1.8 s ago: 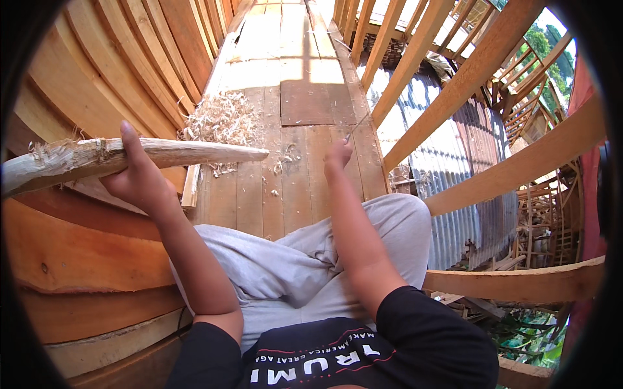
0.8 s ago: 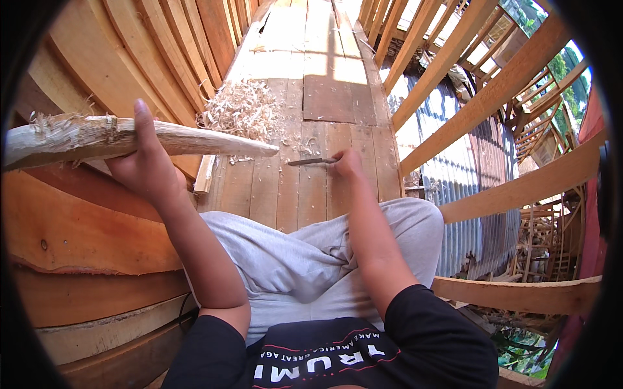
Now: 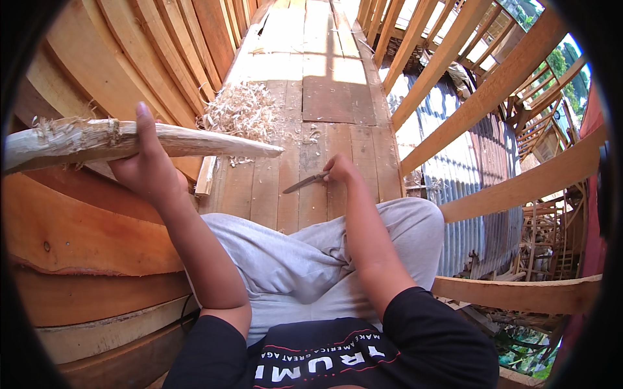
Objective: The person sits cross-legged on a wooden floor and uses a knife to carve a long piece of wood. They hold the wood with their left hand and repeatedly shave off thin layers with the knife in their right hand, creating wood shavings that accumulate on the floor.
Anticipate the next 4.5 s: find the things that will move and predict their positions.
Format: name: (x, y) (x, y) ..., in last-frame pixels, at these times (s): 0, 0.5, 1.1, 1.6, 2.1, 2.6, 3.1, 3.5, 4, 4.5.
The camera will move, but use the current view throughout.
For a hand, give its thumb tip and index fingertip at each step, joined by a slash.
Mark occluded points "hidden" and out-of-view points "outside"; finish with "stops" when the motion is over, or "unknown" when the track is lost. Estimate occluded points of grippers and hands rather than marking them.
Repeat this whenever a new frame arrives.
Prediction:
knife: (310, 181) (321, 161) (328, 194) (321, 156) (303, 185) (330, 134) (299, 152) (281, 148) (267, 132) (281, 143)
right hand: (324, 180)/(325, 170) (341, 174)/(342, 166) (346, 188)/(344, 180) (340, 179)/(339, 170) (324, 182)/(318, 173) (317, 158)/(331, 144) (287, 179)/(298, 162) (275, 170)/(281, 153) (282, 159)/(280, 138) (282, 170)/(294, 152)

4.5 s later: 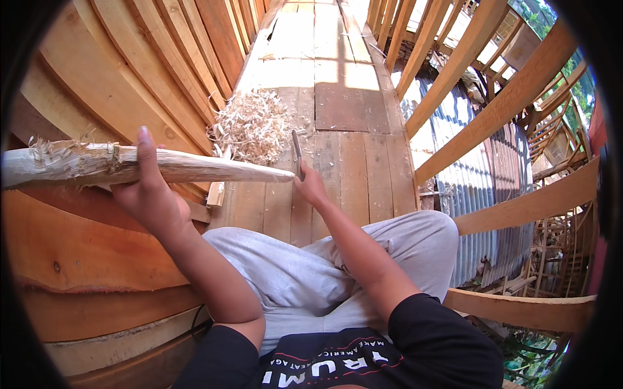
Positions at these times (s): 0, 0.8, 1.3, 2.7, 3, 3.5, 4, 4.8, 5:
long carved wooden stick: (142, 164) (145, 164) (142, 165) (170, 140) (182, 139) (181, 149) (187, 142) (179, 143) (168, 141)
knife: (297, 152) (300, 153) (300, 154) (319, 162) (300, 158) (283, 166) (283, 165) (288, 161) (280, 152)
left hand: (144, 131)/(131, 134) (144, 132)/(130, 132) (141, 133)/(126, 134) (223, 132)/(200, 125) (230, 135)/(211, 127) (208, 142)/(191, 134) (225, 136)/(205, 129) (214, 127)/(197, 129) (214, 127)/(197, 127)
right hand: (298, 179)/(310, 161) (301, 176)/(313, 157) (294, 190)/(302, 172) (312, 168)/(313, 167) (307, 173)/(309, 184) (286, 174)/(293, 182) (290, 175)/(293, 185) (297, 175)/(303, 183) (294, 172)/(299, 180)

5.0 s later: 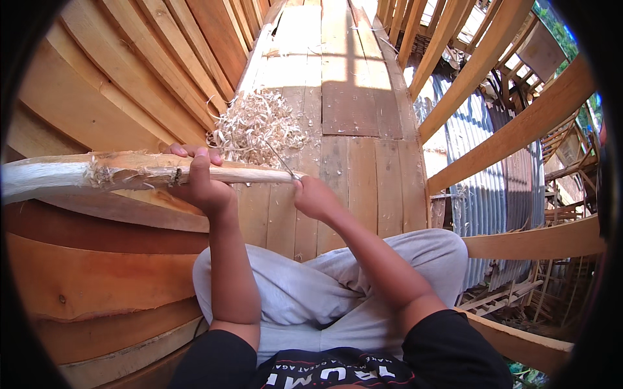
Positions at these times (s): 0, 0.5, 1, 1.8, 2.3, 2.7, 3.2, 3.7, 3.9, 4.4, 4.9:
long carved wooden stick: (156, 169) (159, 156) (166, 130) (154, 171) (158, 171) (167, 176) (167, 181) (171, 186) (170, 182) stops
knife: (282, 162) (308, 172) (310, 173) (270, 159) (295, 176) (309, 179) (293, 179) (274, 180) (286, 167) (286, 167) (286, 179)
left hand: (202, 151)/(185, 151) (220, 146)/(202, 145) (234, 132)/(215, 126) (191, 154)/(177, 154) (187, 154)/(173, 154) (195, 163)/(178, 159) (193, 162)/(173, 161) (196, 166)/(174, 163) (194, 164)/(175, 163) (189, 162)/(174, 161) (188, 162)/(174, 162)
right hand: (297, 183)/(303, 191) (308, 186)/(313, 194) (313, 186)/(317, 195) (284, 181)/(290, 192) (299, 178)/(301, 198) (313, 181)/(317, 195) (306, 179)/(309, 197) (298, 178)/(299, 197) (307, 177)/(306, 193) (306, 177)/(307, 194) (300, 179)/(302, 197)

